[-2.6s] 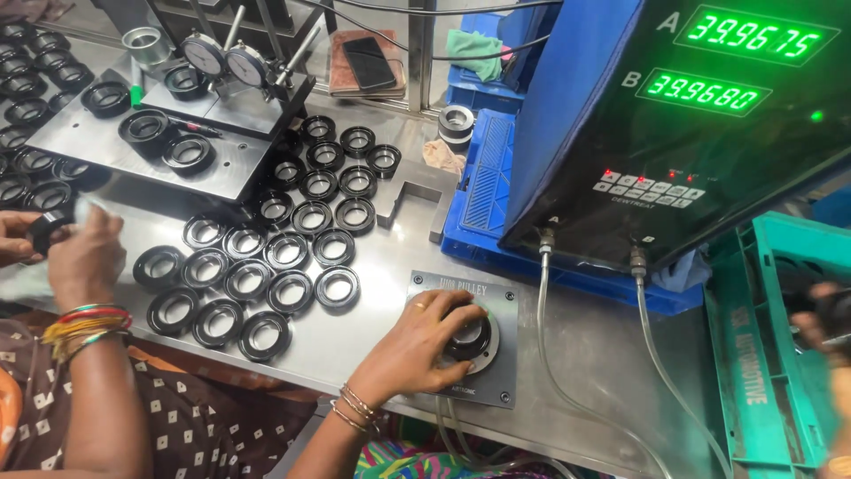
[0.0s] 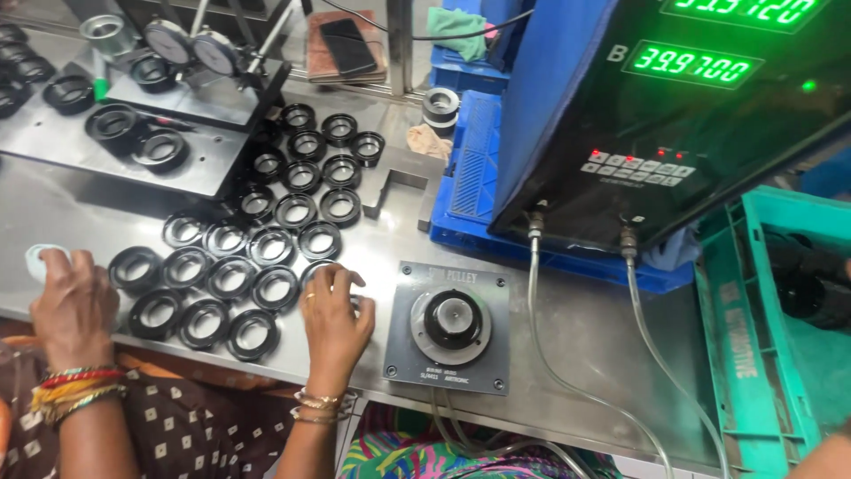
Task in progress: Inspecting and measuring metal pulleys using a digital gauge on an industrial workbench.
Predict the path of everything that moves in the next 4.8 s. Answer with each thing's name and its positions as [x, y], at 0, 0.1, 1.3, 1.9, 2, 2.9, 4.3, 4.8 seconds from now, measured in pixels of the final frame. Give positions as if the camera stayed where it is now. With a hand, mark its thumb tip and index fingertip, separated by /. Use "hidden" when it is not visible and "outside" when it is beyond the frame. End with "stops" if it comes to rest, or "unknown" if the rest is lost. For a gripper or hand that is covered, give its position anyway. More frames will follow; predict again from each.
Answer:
black metal pulley: [453, 317] [453, 317] [398, 235] [379, 260] [365, 279] [228, 301] stops
black metal pulley: hidden [835, 291] [450, 322] [450, 322] [450, 322] [457, 333] [393, 226] [292, 279]
black metal pulley: hidden hidden hidden hidden hidden outside [446, 328] [446, 328]
left hand: [377, 304]/[368, 290] [435, 321]/[415, 290] [420, 253]/[402, 236] [390, 276]/[371, 265] [382, 291]/[352, 280] [486, 368]/[466, 308] [405, 247]/[390, 234] [322, 286]/[299, 274]

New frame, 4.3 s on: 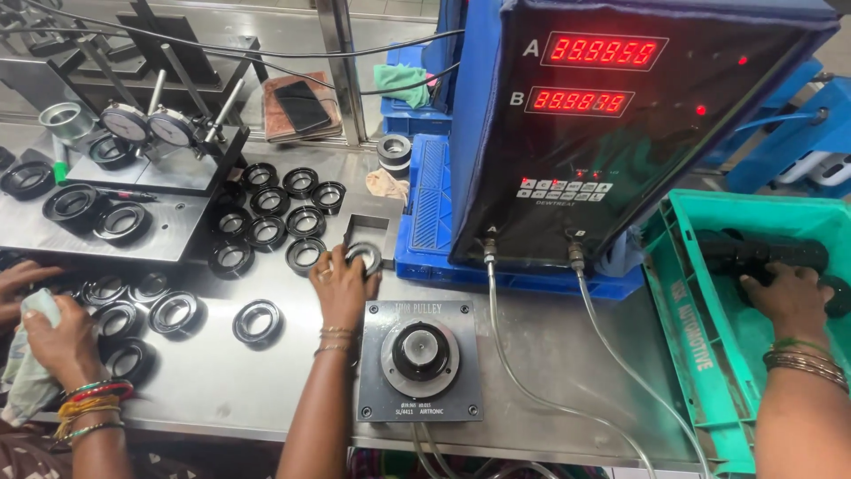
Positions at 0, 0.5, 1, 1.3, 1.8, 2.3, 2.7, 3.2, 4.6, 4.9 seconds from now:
black metal pulley: [362, 258] [265, 320] [254, 328] stops
black metal pulley: [420, 350] [420, 350] [431, 361] [411, 362] [369, 289] [373, 283] [365, 243] [318, 300] [278, 295] [278, 295]
black metal pulley: hidden [773, 308] [693, 307] [612, 306] [439, 357] [422, 356] [422, 356] [422, 356] [362, 245] [338, 297]
black metal pulley: hidden hidden hidden hidden hidden hidden hidden [812, 349] [413, 355] [412, 354]
left hand: [376, 277]/[360, 266] [297, 324]/[273, 314] [444, 404]/[429, 327] [434, 405]/[413, 333] [402, 306]/[365, 272] [394, 300]/[371, 286] [378, 265]/[368, 254] [337, 320]/[324, 310] [377, 268]/[372, 254] [360, 311]/[336, 298]
right hand: [740, 281]/[770, 265] [785, 298]/[791, 310] unknown

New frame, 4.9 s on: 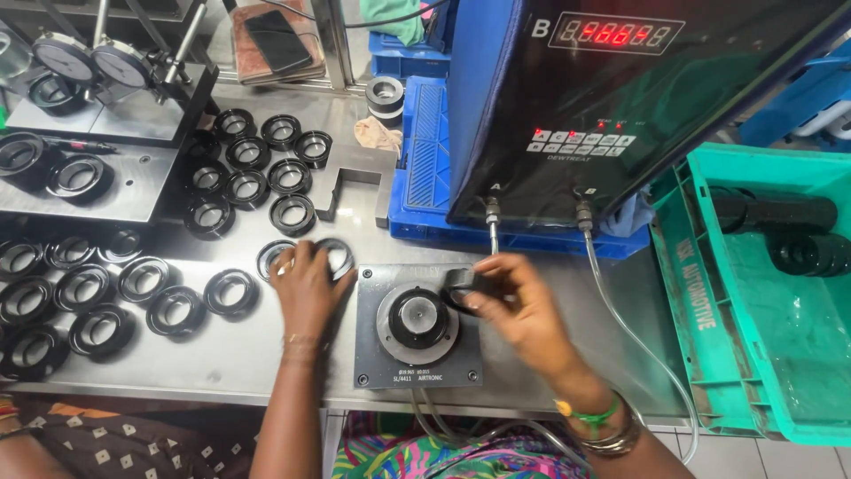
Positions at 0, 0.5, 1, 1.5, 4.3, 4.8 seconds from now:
black metal pulley: [332, 258] [261, 292] stops
black metal pulley: [418, 317] [426, 326] [435, 324] [348, 262] [292, 253] [292, 253]
black metal pulley: [468, 290] [555, 282] [573, 287] [432, 315] [427, 315] [425, 319]
left hand: [356, 271]/[330, 258] [440, 345]/[410, 296] [461, 364]/[431, 293] [386, 270]/[341, 248] [439, 365]/[425, 287] [438, 370]/[424, 292]
right hand: [468, 304]/[474, 277] [583, 270]/[582, 256] [602, 272]/[600, 264] [420, 328]/[440, 308] unknown

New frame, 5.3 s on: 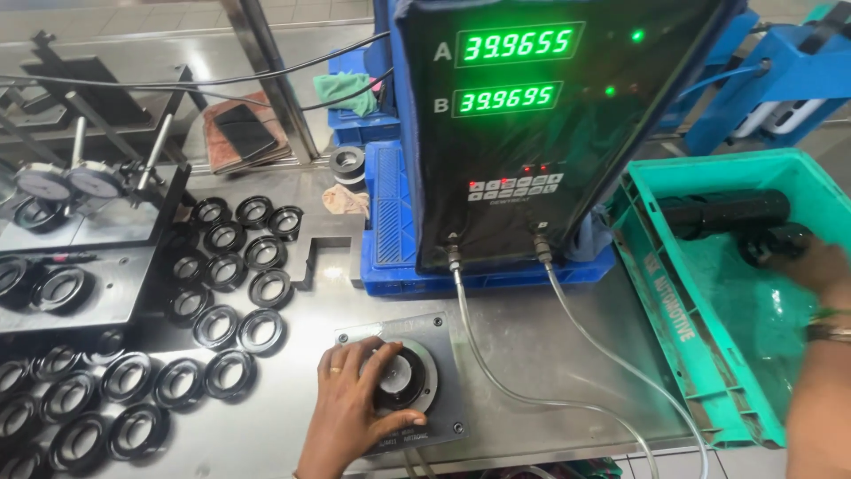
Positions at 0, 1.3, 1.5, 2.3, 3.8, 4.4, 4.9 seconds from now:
black metal pulley: [395, 375] [317, 326] [322, 297] [274, 378] [260, 386] [260, 386] [201, 441]
black metal pulley: hidden [778, 225] [578, 290] [398, 377] [330, 316] [327, 279] [262, 378]
black metal pulley: hidden hidden hidden hidden [802, 212] [388, 377] [400, 374]
left hand: [426, 421]/[396, 344] [340, 332]/[317, 322] [347, 315]/[330, 300] [309, 386]/[274, 385] [357, 327]/[328, 319] [347, 298]/[328, 290] [294, 380]/[264, 380]

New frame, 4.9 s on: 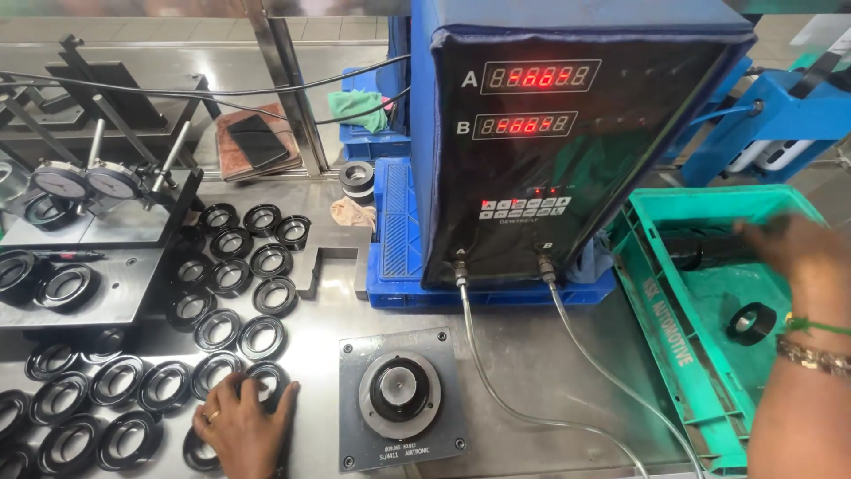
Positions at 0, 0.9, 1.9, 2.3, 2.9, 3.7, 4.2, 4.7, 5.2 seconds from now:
black metal pulley: [400, 387] [404, 386] [327, 334] [334, 289] [337, 277] [315, 435] stops
black metal pulley: [751, 322] [807, 237] [393, 368] [400, 387] [400, 387] [400, 387] [400, 387] [404, 392] [293, 312]
left hand: [295, 389]/[265, 388] [438, 420]/[414, 355] [336, 355]/[328, 328] [346, 305]/[341, 288] [355, 322]/[350, 291] [100, 470]/[100, 477] outside [436, 422]/[399, 358] [323, 323]/[291, 326]
right hand: [730, 235]/[758, 223] [844, 223]/[810, 250] [361, 453]/[355, 402] [429, 383]/[426, 349] [652, 249]/[645, 225] [665, 257]/[687, 245] [661, 261]/[669, 241] [663, 260]/[661, 251] [668, 261]/[666, 253]

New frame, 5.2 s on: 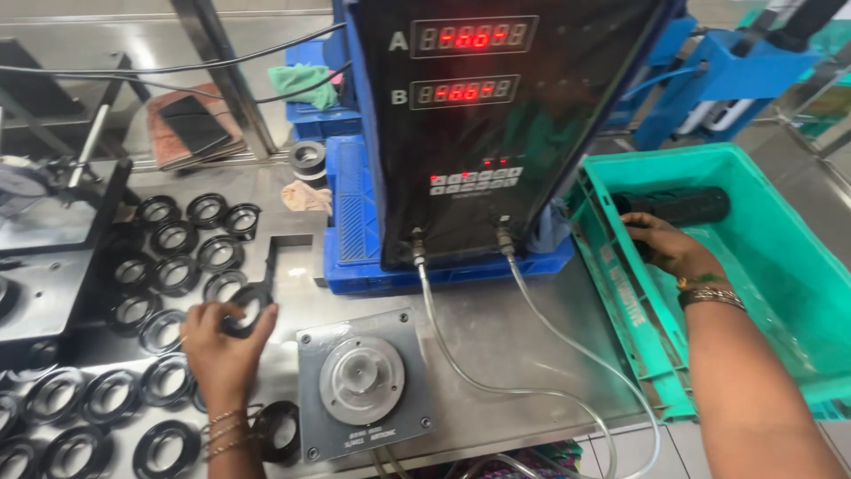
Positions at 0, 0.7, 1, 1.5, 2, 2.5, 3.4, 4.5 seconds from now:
black metal pulley: [246, 309] [291, 295] [258, 342] [245, 362] [236, 363] stops
black metal pulley: hidden [532, 283] [388, 316] [353, 368] [369, 366] [365, 373] [363, 368] [290, 285]
black metal pulley: hidden hidden hidden hidden [441, 301] [446, 301] [432, 311] [351, 371]
left hand: [279, 317]/[245, 323] [310, 310]/[291, 296] [281, 356]/[243, 344] [282, 359]/[262, 356] [402, 384]/[371, 331] [384, 407]/[371, 340] [398, 399]/[363, 334] [307, 303]/[297, 290]
right hand: [623, 227]/[621, 220] [539, 305]/[547, 255] [377, 360]/[368, 326] [357, 404]/[333, 406] [435, 306]/[440, 288] [450, 299]/[452, 287] [432, 315]/[430, 304] [415, 334]/[420, 304]

